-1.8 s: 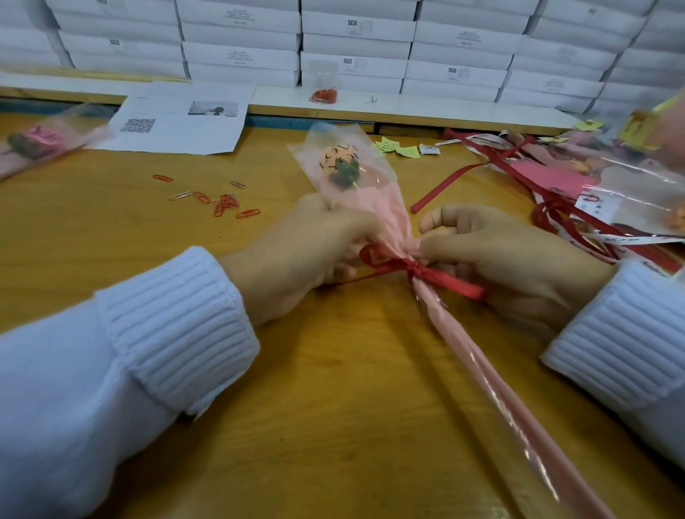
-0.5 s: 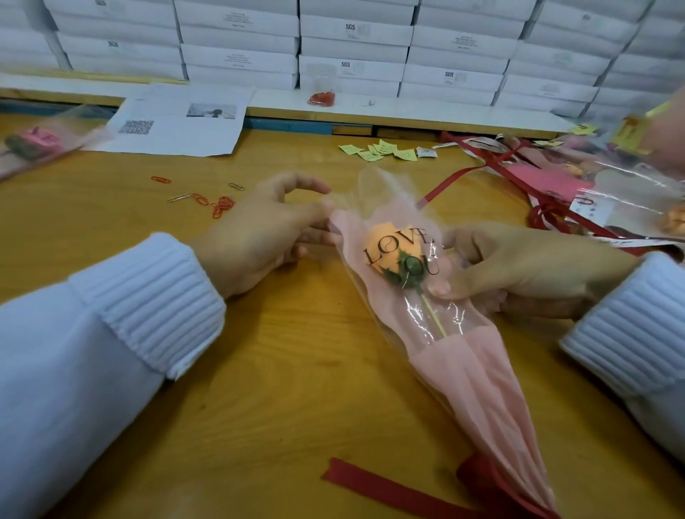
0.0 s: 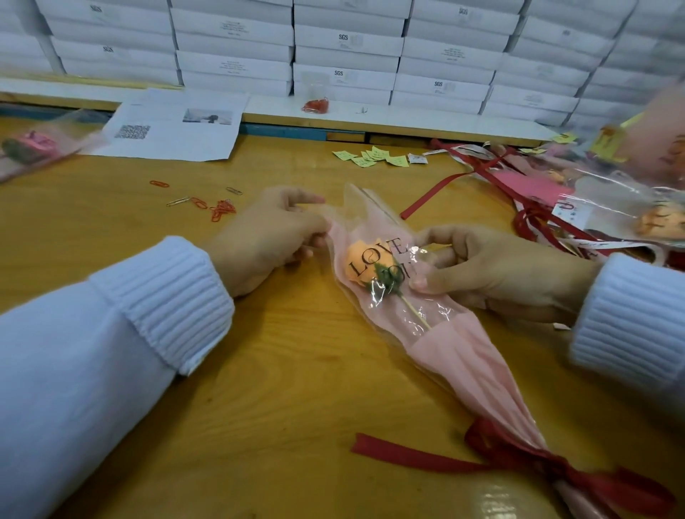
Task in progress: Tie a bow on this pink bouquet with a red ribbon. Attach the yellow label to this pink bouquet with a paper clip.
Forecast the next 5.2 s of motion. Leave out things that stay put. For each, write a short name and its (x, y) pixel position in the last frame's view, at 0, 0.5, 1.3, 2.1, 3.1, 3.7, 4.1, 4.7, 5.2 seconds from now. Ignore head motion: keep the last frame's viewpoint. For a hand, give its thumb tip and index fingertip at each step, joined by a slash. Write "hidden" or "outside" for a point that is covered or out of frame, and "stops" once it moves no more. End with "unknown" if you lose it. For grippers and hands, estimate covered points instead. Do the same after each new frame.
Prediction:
pink-wrapped orange rose bouquet with red bow: (439, 337) (449, 365) (445, 362) (450, 361) (456, 364) (462, 361) (464, 369) (468, 372) (483, 393)
yellow handwritten label: (364, 162) (364, 162) (352, 160) hidden (372, 218) (384, 200) (375, 203) (356, 223) (369, 241)
left hand: (328, 221)/(332, 197) (335, 230)/(347, 221) (341, 240)/(359, 233) (344, 229)/(349, 233) (358, 219)/(350, 238) (357, 220)/(355, 231) (356, 221)/(360, 240) (354, 211)/(364, 235) (369, 233)/(378, 240)
right hand: (410, 294)/(411, 273) (440, 274)/(459, 285) (351, 171)/(359, 156) (355, 217)/(356, 213) (364, 218)/(359, 200) (387, 197)/(375, 189) (378, 204)/(379, 200) (367, 222)/(368, 229) (375, 212)/(371, 220)

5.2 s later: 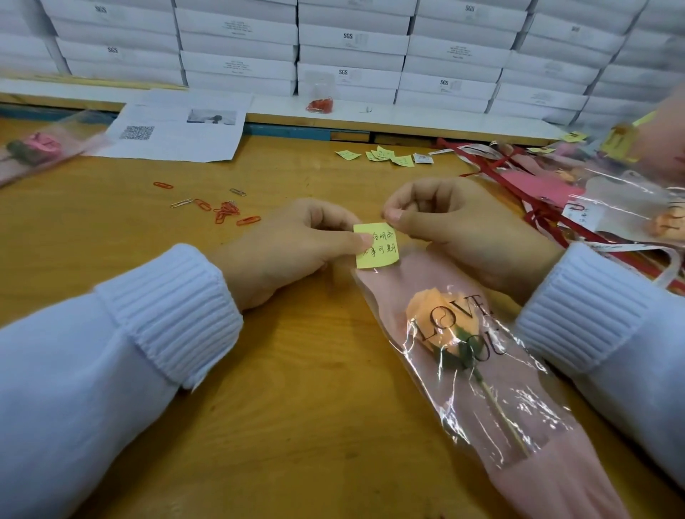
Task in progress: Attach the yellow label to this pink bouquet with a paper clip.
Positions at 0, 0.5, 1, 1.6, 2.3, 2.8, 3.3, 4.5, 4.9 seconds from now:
pink-wrapped orange rose bouquet with red bow: (492, 401) (501, 407) (498, 398) (498, 398) (502, 398) (504, 409) (495, 404) stops
yellow handwritten label: (376, 245) (387, 245) (393, 248) (395, 248) (391, 251) (390, 260) stops
metallic paper clip: (182, 202) (182, 202) (182, 202) (182, 202) (182, 202) (182, 202) (182, 202) (351, 207) (354, 212)
left hand: (375, 236)/(384, 243) (386, 247)/(386, 229) (384, 238)/(396, 233) (380, 242)/(394, 229) (383, 238)/(391, 235) (383, 247)/(385, 242) (183, 175)/(183, 169) (343, 202)/(356, 212) (344, 214)/(362, 213)
right hand: (381, 214)/(377, 222) (397, 213)/(385, 206) (393, 217)/(390, 211) (391, 230)/(384, 223) (398, 231)/(386, 223) (382, 241)/(381, 231) stops

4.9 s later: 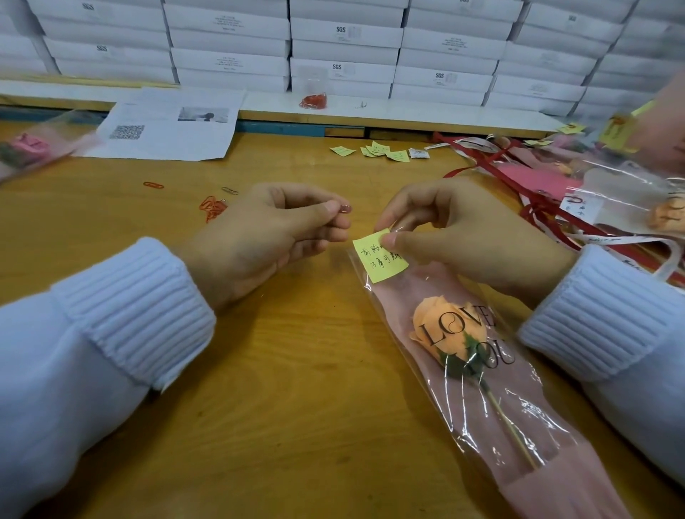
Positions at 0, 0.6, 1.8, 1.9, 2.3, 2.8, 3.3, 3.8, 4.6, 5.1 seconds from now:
pink-wrapped orange rose bouquet with red bow: (495, 401) (494, 406) (494, 413) stops
yellow handwritten label: (380, 256) (376, 258) (375, 265) (375, 266) (374, 267) (378, 268) (379, 268) (380, 268) (380, 264) (378, 270)
metallic paper clip: (344, 209) (361, 222) (361, 236) (361, 239) (359, 235) (362, 242) (364, 237) (366, 241) (360, 227) (364, 241)
left hand: (336, 211)/(354, 210) (358, 215)/(362, 213) (371, 218)/(378, 215) (374, 218)/(381, 217) (370, 213)/(376, 212) (369, 219)/(374, 214) (370, 214)/(371, 212) (374, 214)/(374, 213) (362, 215)/(370, 212) (366, 220)/(375, 224)
right hand: (377, 239)/(375, 233) (372, 242)/(368, 234) (374, 250)/(367, 234) (374, 251)/(372, 241) (373, 253)/(372, 245) (374, 247)/(371, 246) (377, 250)/(370, 236) (376, 250)/(372, 237) (377, 247)/(370, 221) (375, 250)/(368, 228)

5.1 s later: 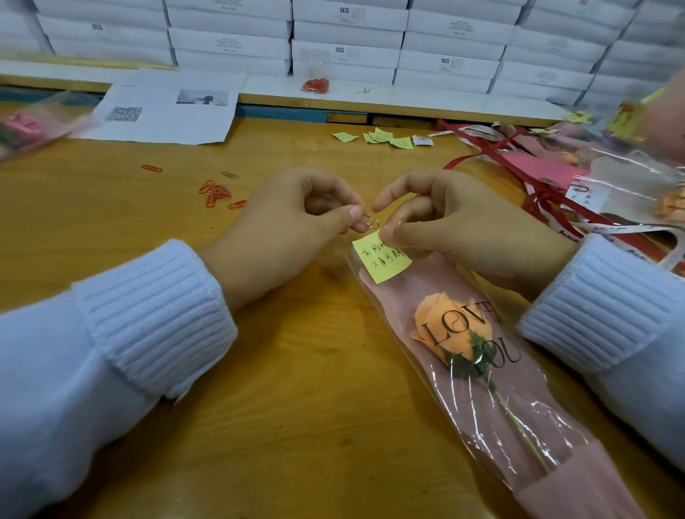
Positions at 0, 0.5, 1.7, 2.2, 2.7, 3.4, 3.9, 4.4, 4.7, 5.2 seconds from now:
pink-wrapped orange rose bouquet with red bow: (499, 399) (500, 400) (502, 401) (501, 398) (496, 391) (491, 384) stops
metallic paper clip: (369, 222) (372, 225) (372, 235) (372, 236) (375, 222) (379, 226) (380, 226) (380, 231) stops
left hand: (370, 205)/(379, 208) (378, 208)/(387, 212) (379, 218)/(397, 217) (374, 220)/(391, 225) (391, 226)/(391, 203) (378, 221)/(400, 203) (379, 221)/(387, 213) (378, 226)/(390, 223) (378, 229)/(376, 206) (377, 231)/(375, 206)
right hand: (379, 235)/(372, 212) (376, 236)/(369, 213) (378, 245)/(367, 219) (377, 231)/(367, 217) (382, 218)/(371, 203) (381, 218)/(371, 209) (381, 214)/(367, 204) (380, 215)/(367, 212) (376, 223)/(364, 212) (379, 240)/(374, 231)

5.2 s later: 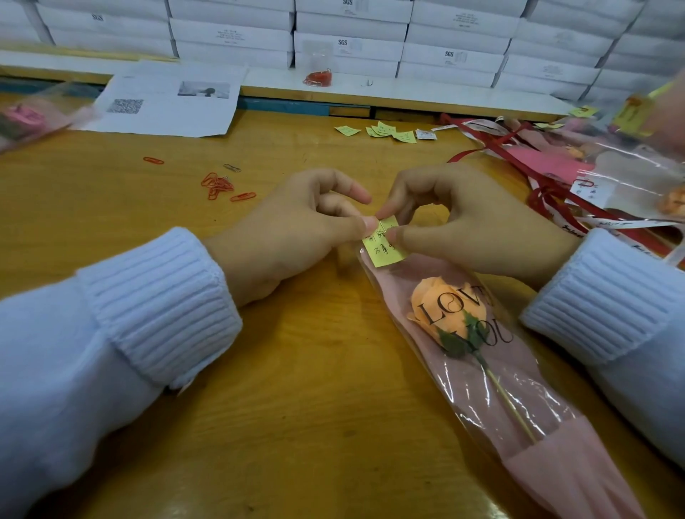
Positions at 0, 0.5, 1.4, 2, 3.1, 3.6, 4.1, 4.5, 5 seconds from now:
pink-wrapped orange rose bouquet with red bow: (495, 380) (494, 381) (494, 384) (488, 381) (470, 347) hidden hidden hidden hidden
yellow handwritten label: (383, 242) (383, 245) (383, 249) (377, 252) (363, 221) hidden hidden hidden hidden
metallic paper clip: (385, 227) (385, 230) (387, 236) (384, 238) (369, 208) hidden hidden hidden hidden
left hand: (381, 224)/(379, 199) (382, 225)/(381, 201) (384, 228)/(384, 200) (391, 221)/(389, 239) (370, 207)/(377, 226) unknown
right hand: (383, 233)/(378, 224) (388, 235)/(386, 227) (393, 231)/(397, 231) (375, 220)/(364, 204) (399, 187)/(402, 180) unknown

